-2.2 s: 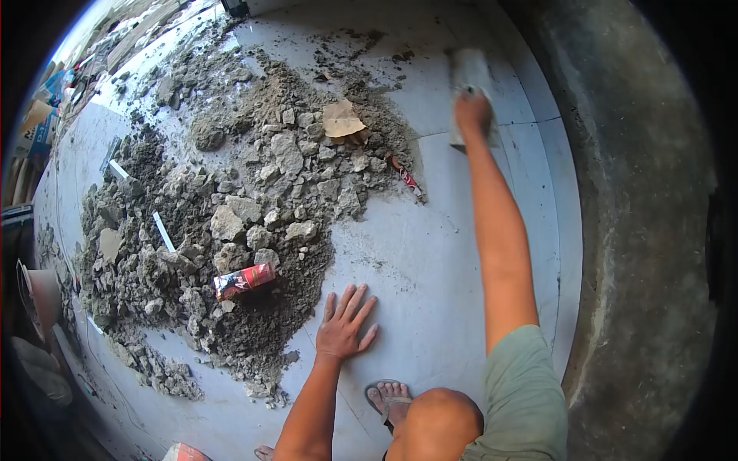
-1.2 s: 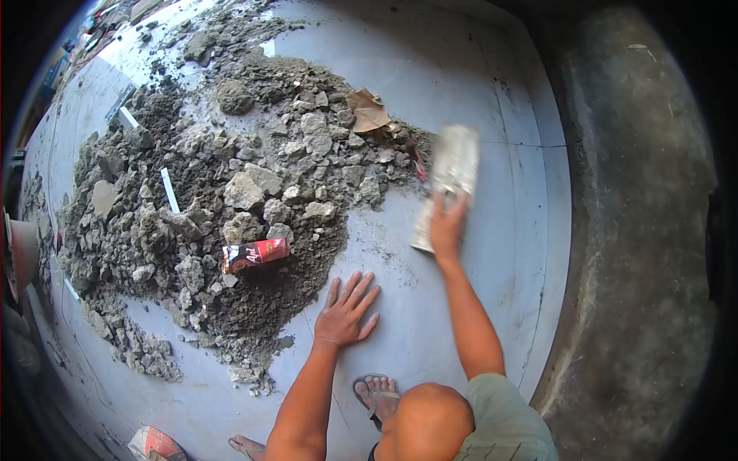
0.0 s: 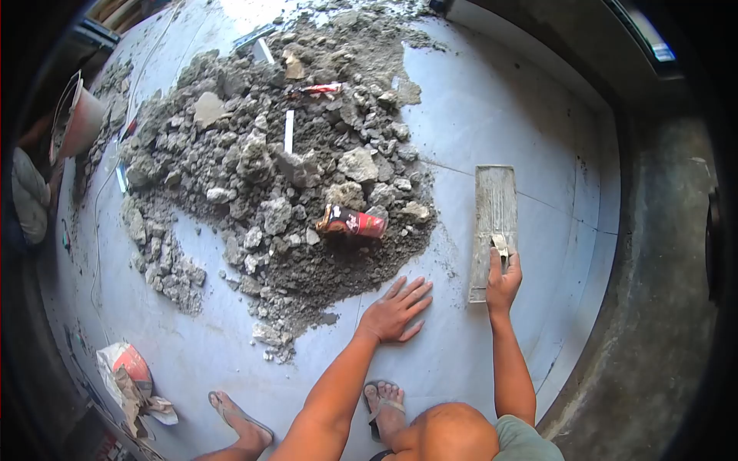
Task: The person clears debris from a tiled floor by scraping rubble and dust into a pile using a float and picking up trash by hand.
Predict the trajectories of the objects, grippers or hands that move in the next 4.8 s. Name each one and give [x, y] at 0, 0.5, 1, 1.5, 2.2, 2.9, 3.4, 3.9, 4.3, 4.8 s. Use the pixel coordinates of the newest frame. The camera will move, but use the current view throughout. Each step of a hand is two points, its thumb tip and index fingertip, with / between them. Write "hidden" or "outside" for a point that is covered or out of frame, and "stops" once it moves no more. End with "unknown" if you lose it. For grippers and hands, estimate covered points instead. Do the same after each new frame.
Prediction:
rectangular plastering float: [494, 233] [424, 231] [360, 70] [299, 127] [335, 271] [324, 68] outside [405, 175] [360, 58] [420, 67]
pile of concrete rubble: [277, 179] [275, 190] [241, 196] [101, 345] [229, 177] [240, 105] [225, 145] stops
left hand: [420, 324]/[429, 298] [327, 354]/[326, 350] [199, 455]/[189, 438] [135, 422]/[127, 412] [133, 321]/[134, 312] [123, 331]/[134, 327] [197, 381]/[197, 369] [224, 382]/[217, 368] [227, 381]/[220, 365] [232, 370]/[221, 354]
right hand: [496, 248]/[497, 249] [407, 240]/[419, 239] [318, 74]/[345, 66] [326, 128]/[357, 110] [323, 277]/[338, 260] [319, 59]/[334, 52] outside [433, 168]/[445, 153] [373, 51]/[384, 43] [430, 72]/[435, 80]

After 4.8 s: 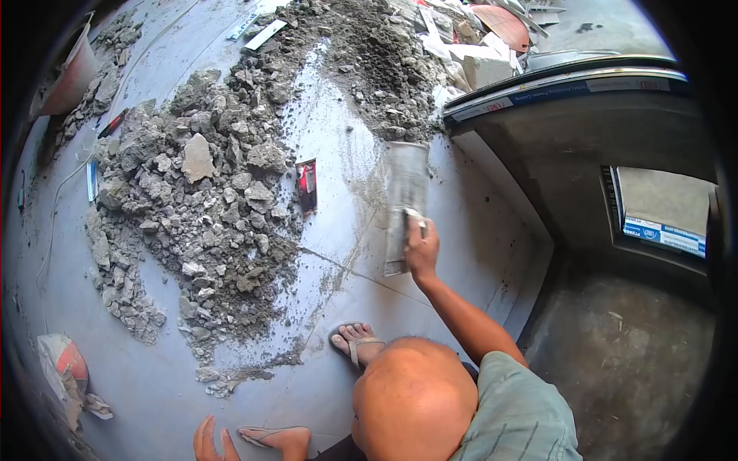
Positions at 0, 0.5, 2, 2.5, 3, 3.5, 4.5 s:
rectangular plastering float: [406, 207] [446, 191] [394, 114] [443, 127] [383, 121] [277, 389] [285, 139]
pile of concrete rubble: [202, 207] [202, 207] [202, 207] [202, 207] [202, 207] [202, 207] [206, 148]
left hand: [223, 435]/[211, 421] [229, 441]/[215, 425] [253, 429]/[241, 414] [258, 424]/[249, 411] [254, 420]/[242, 408] [181, 442]/[172, 432] [207, 438]/[193, 426]
right hand: [412, 219]/[412, 223] [426, 194]/[441, 195] [365, 122]/[378, 113] [417, 131]/[443, 125] [378, 153]/[385, 138] [291, 397]/[291, 386] [279, 118]/[287, 130]

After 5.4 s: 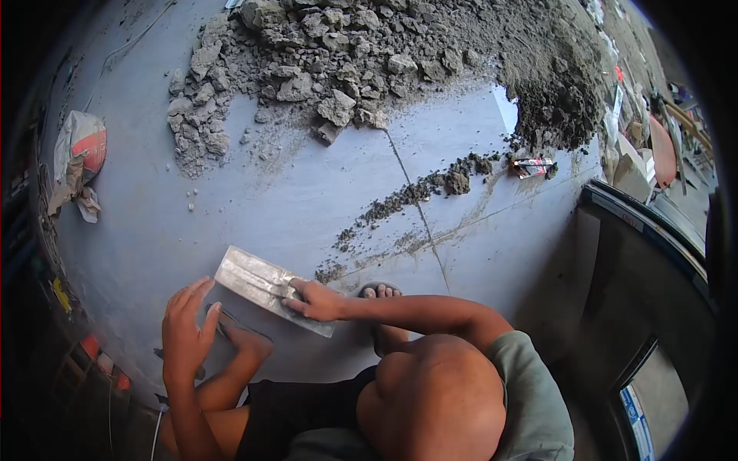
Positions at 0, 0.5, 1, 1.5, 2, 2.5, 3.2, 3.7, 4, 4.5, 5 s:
rectangular plastering float: [274, 290] [470, 153] [356, 214] [358, 123] [409, 146] [333, 130] [555, 65] [564, 117] [503, 198] [548, 117] [592, 69]
pile of concrete rubble: [334, 63] [334, 63] [334, 63] [344, 19] outside [372, 29] [351, 19] [333, 39] stops
left hand: [215, 308]/[209, 284] [212, 308]/[208, 283] [193, 314]/[189, 283] [230, 310]/[240, 264] [268, 121]/[297, 81] [258, 66]/[268, 44] [329, 58]/[331, 36] unknown
right hand: [289, 299]/[290, 286] [491, 160]/[489, 159] [391, 225]/[386, 216] [369, 111]/[385, 112] [411, 135]/[413, 139] [351, 119]/[371, 123] [572, 65]/[573, 75] [591, 129]/[587, 133] [525, 207]/[531, 221] [568, 127]/[579, 143] [609, 73]/[594, 70]

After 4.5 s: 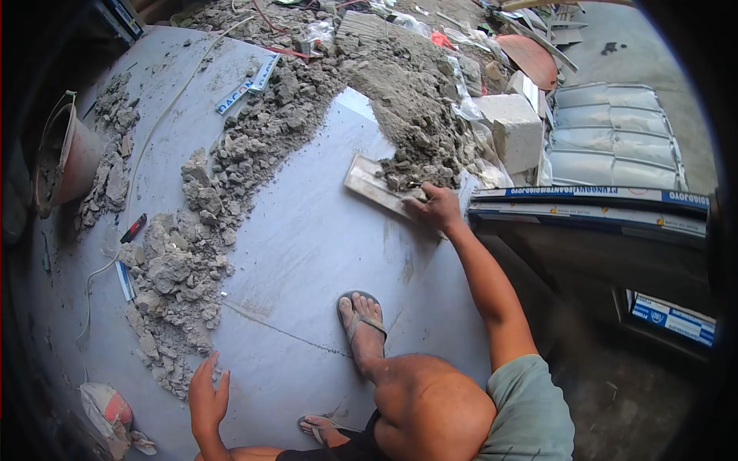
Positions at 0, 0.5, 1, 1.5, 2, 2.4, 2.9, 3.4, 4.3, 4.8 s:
rectangular plastering float: [390, 194] [398, 98] [342, 158] [342, 158] [342, 158] [342, 158] [342, 158] [342, 158] [342, 158] [342, 142]
blue and white label strip: [264, 71] [264, 71] [264, 71] [227, 104] [158, 138] [210, 130] [127, 241] [138, 302] [152, 421] [152, 421]
blue and white label strip: [125, 280] [125, 280] [125, 280] [125, 280] [125, 280] [125, 280] [125, 280] [123, 337] [173, 447] [173, 447]
left hand: [224, 375]/[215, 356] [207, 397]/[194, 378] [237, 420]/[224, 405] [245, 447]/[231, 437] outside outside outside outside outside/[262, 456] [255, 447]/[242, 436]
right hand: [406, 201]/[427, 199] [412, 90]/[398, 102] [315, 95]/[323, 88] [219, 101]/[215, 97] [156, 140]/[153, 141] [203, 144]/[210, 125] [109, 261]/[104, 264] [126, 327]/[115, 331] [238, 371]/[239, 361] [327, 134]/[352, 136]

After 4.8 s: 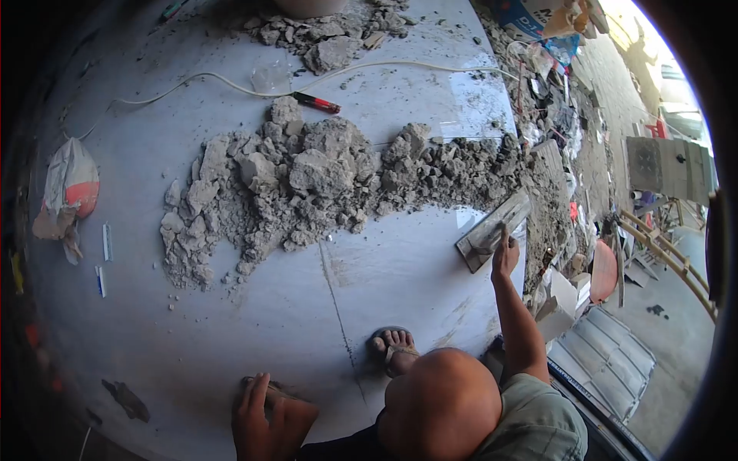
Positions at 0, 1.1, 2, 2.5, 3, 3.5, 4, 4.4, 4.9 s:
rectangular plastering float: [494, 232] [196, 331] [297, 149] [517, 181] [267, 262] [265, 259] [506, 200] [474, 240] [529, 248]
pile of concrete rubble: [317, 184] [317, 184] [371, 155] [365, 217] [365, 217] [362, 219] [526, 189] [554, 189] [554, 189]
left hand: [288, 403]/[270, 382] [295, 421]/[276, 404] [307, 397]/[288, 371] [302, 392]/[287, 369] [312, 404]/[302, 398] [315, 396]/[300, 375] [311, 388]/[301, 364] [323, 391]/[313, 366] [319, 384]/[310, 360]
right hand: [503, 227]/[504, 238] [189, 344]/[198, 332] [314, 131]/[323, 134] [535, 165]/[527, 176] [287, 290]/[280, 288] [278, 272]/[285, 269] [523, 203]/[516, 204] [494, 250]/[488, 256] [536, 256]/[534, 260]

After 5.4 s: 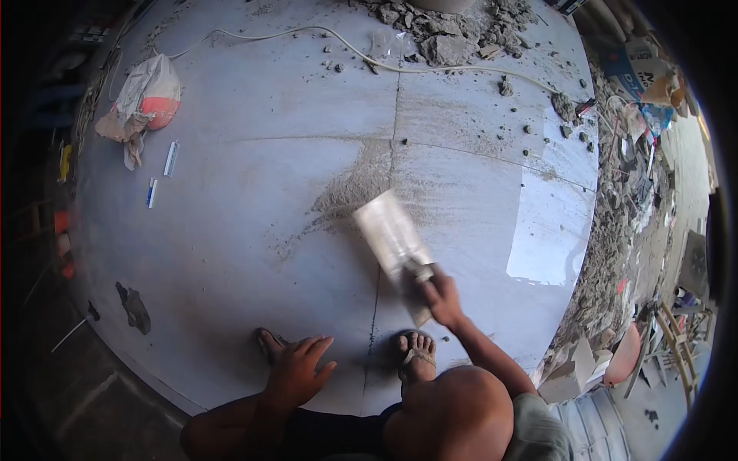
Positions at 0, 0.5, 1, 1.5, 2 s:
rectangular plastering float: [398, 254] [332, 218] [372, 184] [540, 133] [589, 215]
left hand: [333, 366]/[328, 340] [335, 370]/[329, 343] [346, 372]/[340, 345] [347, 370]/[345, 341] [341, 366]/[338, 339]
right hand: [421, 281]/[420, 265] [340, 229]/[351, 227] [374, 191]/[383, 190] [551, 127]/[541, 133] [602, 227]/[596, 226]

